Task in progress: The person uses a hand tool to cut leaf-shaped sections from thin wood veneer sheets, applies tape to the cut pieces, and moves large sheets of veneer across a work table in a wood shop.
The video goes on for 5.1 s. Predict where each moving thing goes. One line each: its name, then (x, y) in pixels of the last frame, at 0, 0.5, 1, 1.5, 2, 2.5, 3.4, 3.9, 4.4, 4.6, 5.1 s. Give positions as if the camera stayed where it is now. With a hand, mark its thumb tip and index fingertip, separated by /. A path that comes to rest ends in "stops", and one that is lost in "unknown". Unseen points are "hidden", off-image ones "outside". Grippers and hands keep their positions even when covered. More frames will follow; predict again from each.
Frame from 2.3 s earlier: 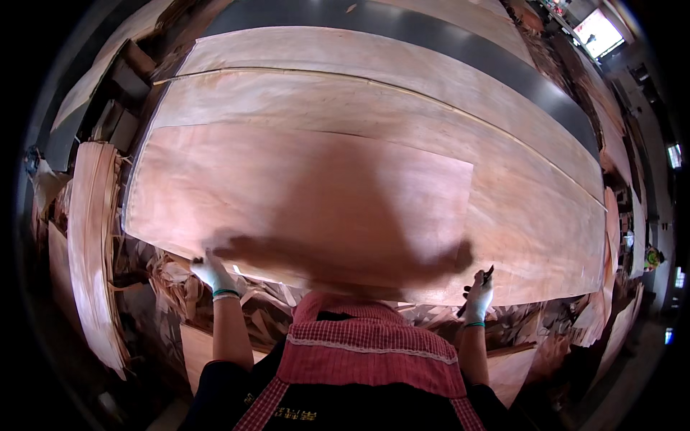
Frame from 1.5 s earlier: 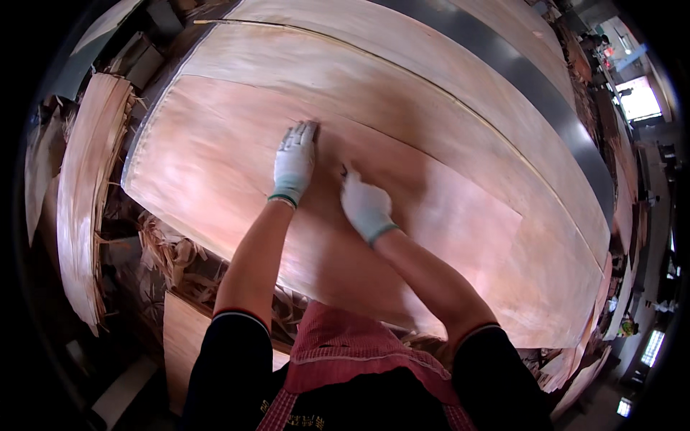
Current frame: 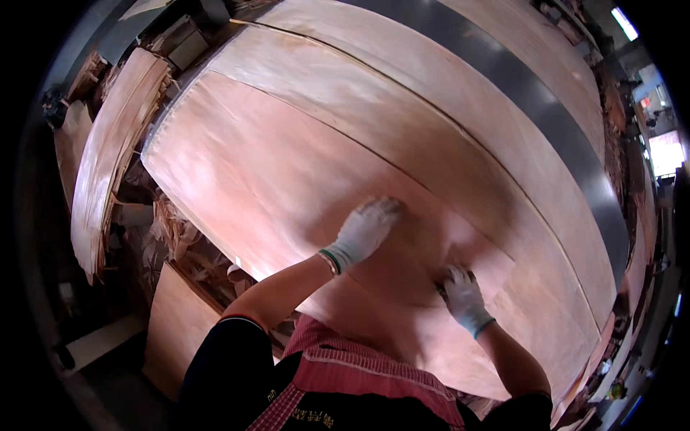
thin pink veneer sheet: (318, 210) (318, 210) (318, 210) (305, 212) (293, 194) (274, 186) (241, 173) (275, 222) (285, 229) (269, 228) (268, 240)
black-handled veneer knife: (443, 288) (315, 145) (448, 224) (487, 321) (521, 272) (484, 323) (570, 362) (509, 344) (431, 302) (418, 297) (384, 306)
left hand: (386, 226)/(396, 210) (322, 154)/(320, 115) (383, 188)/(386, 170) (446, 297)/(458, 278) (360, 198)/(362, 182) (336, 188)/(337, 173) (313, 134)/(321, 102) (264, 176)/(264, 170) (221, 203)/(222, 199) (203, 237)/(204, 229) (179, 233)/(178, 222)
right hand: (441, 289)/(445, 279) (322, 142)/(322, 140) (451, 229)/(458, 226) (485, 321)/(494, 316) (513, 275)/(520, 271) (476, 316)/(478, 315) (554, 357)/(562, 347) (498, 346)/(505, 339) (418, 321)/(434, 298) (405, 316)/(427, 283) (387, 322)/(396, 301)

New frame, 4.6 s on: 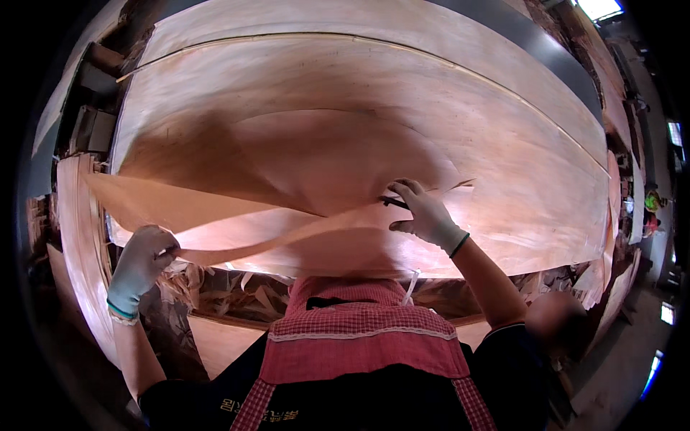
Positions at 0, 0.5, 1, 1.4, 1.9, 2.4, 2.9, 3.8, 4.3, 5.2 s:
thin pink veneer sheet: (237, 221) (243, 231) (259, 232) (261, 240) (252, 175) (264, 26) (302, 46) stops
black-handled veneer knife: (396, 201) (372, 228) (367, 232) (380, 240) (434, 159) (504, 63) (492, 213) (481, 248) (474, 203) (474, 206)
white tape strip: hidden hidden hidden hidden hidden hidden hidden (471, 226) (465, 183) (459, 182)
left hand: (174, 256)/(172, 249) (150, 262)/(146, 254) (138, 239)/(135, 229) (157, 220)/(153, 211) (195, 42)/(192, 38) outside (359, 176)/(366, 167) (418, 246)/(428, 236) (457, 189)/(470, 166) (446, 208)/(455, 195)
right hand: (394, 226)/(396, 183) (384, 242)/(381, 218) (380, 240)/(375, 219) (392, 243)/(388, 221) (441, 168)/(449, 161) (502, 67)/(510, 66) (479, 210)/(474, 213) (474, 239)/(468, 243) (467, 190)/(463, 194) (468, 195)/(463, 199)

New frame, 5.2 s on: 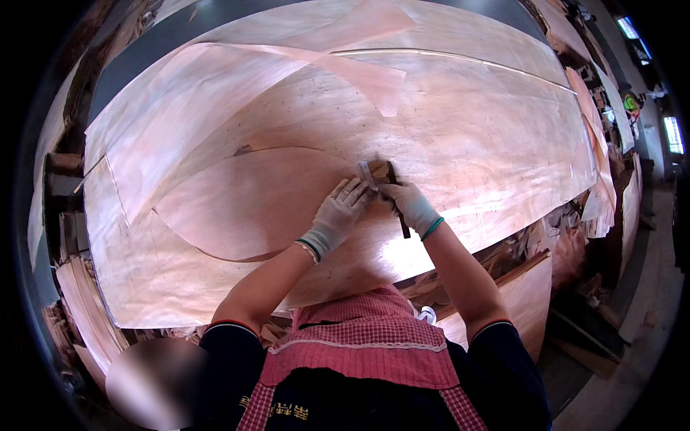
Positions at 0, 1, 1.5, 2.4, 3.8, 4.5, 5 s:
thin pink veneer sheet: (194, 105) (194, 105) (194, 105) (194, 105) (194, 105) (194, 105) (211, 93)
black-handled veneer knife: (396, 194) (399, 201) (428, 171) (183, 223) (344, 301) (398, 282) (310, 121)
white tape strip: hidden hidden (409, 171) (159, 219) (155, 208) stops
left hand: (364, 207)/(369, 190) (362, 193)/(366, 174) (356, 196)/(359, 177) (156, 209)/(152, 205) (220, 248)/(222, 226) (178, 184)/(169, 166) (160, 164)/(161, 158)
right hand: (382, 185)/(380, 191) (385, 194)/(384, 202) (414, 179)/(417, 177) (177, 229)/(182, 228) (333, 296)/(338, 299) (385, 276)/(381, 274) (292, 100)/(297, 113)

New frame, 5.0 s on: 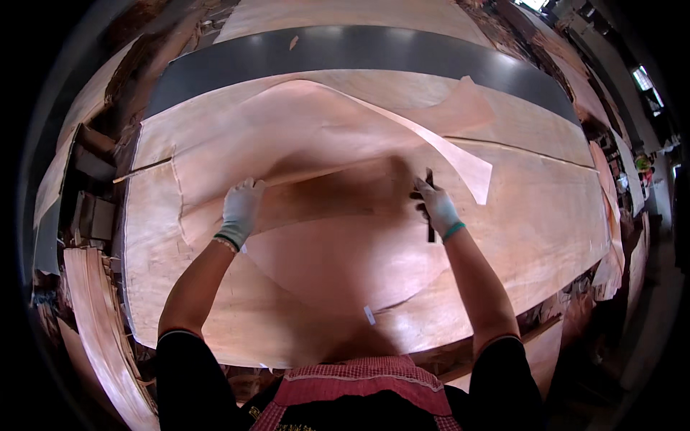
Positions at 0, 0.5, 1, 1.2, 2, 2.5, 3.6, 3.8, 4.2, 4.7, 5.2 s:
thin pink veneer sheet: (307, 135) (317, 168) (373, 245) (372, 256) (372, 256) (372, 256) (377, 254) (372, 266) (384, 252) (411, 105) (418, 124)
black-handled veneer knife: (430, 199) (468, 194) (503, 302) (498, 314) (329, 212) (433, 199) (435, 178) (450, 216) (491, 194) (494, 303) (467, 376)
left hand: (255, 195)/(258, 189) (277, 233)/(283, 218) (366, 327)/(367, 316) (375, 249)/(371, 235) (307, 211)/(295, 193) (322, 212)/(308, 198) (321, 216)/(319, 208) (318, 228)/(317, 220) (334, 210)/(331, 209) (372, 21)/(365, 24) (383, 158)/(386, 145)
right hand: (420, 178)/(416, 188) (458, 171)/(462, 172) (499, 293)/(498, 296) (497, 309)/(494, 315) (339, 215)/(342, 212) (426, 207)/(423, 203) (443, 190)/(444, 178) (458, 220)/(457, 209) (492, 201)/(495, 191) (495, 303)/(484, 293) (464, 382)/(456, 378)

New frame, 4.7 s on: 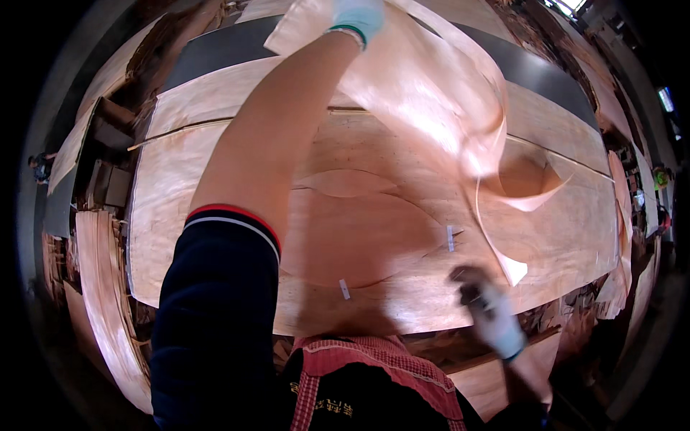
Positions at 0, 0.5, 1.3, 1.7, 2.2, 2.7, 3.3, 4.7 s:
black-handled veneer knife: (470, 292) (441, 373) (443, 364) (485, 350) (475, 369) (501, 381) (543, 321) (346, 207)
white tape strip: hidden hidden hidden hidden hidden hidden (533, 315) (314, 177)
left hand: (373, 3)/(368, 6) (377, 132)/(382, 120) (353, 266)/(364, 255) (370, 282)/(379, 272) (418, 319)/(418, 311) (410, 315)/(412, 307) (513, 327)/(526, 309) (314, 190)/(309, 169)
right hand: (472, 292)/(460, 278) (436, 378)/(430, 372) (433, 368)/(434, 371) (478, 344)/(473, 343) (467, 371)/(465, 363) (496, 373)/(493, 370) (527, 315)/(561, 292) (346, 214)/(351, 214)

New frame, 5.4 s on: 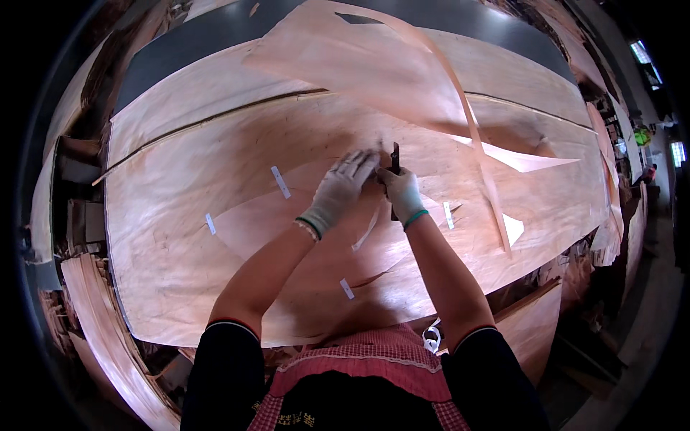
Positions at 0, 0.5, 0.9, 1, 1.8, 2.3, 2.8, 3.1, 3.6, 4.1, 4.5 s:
thin pink veneer sheet: (367, 70) (367, 70) (367, 70) (367, 70) (367, 70) (367, 70) (367, 70) (367, 70) (367, 70) (373, 52) (353, 109)
black-handled veneer knife: (395, 172) (401, 204) (400, 206) (402, 205) (438, 244) (425, 330) (445, 322) (455, 318) (499, 291) (423, 121) (367, 146)
white tape strip: (367, 230) (380, 192) (379, 183) (380, 182) (379, 176) (379, 176) (379, 176) (379, 176) (379, 176) (379, 176) hidden
left hand: (364, 183)/(369, 158) (367, 171)/(374, 154) (367, 162)/(371, 146) (369, 161)/(371, 145) (410, 262)/(421, 241) (396, 165)/(394, 145) (376, 103)/(376, 102) (342, 198)/(342, 184) (351, 260)/(349, 248) (315, 335)/(310, 326) (265, 382)/(260, 376)
right hand: (380, 168)/(379, 175) (387, 211)/(387, 215) (386, 210)/(386, 216) (386, 212)/(387, 216) (429, 246)/(432, 246) (424, 336)/(417, 333) (434, 333)/(428, 325) (453, 323)/(450, 316) (491, 290)/(485, 286) (426, 101)/(415, 106) (360, 115)/(353, 109)

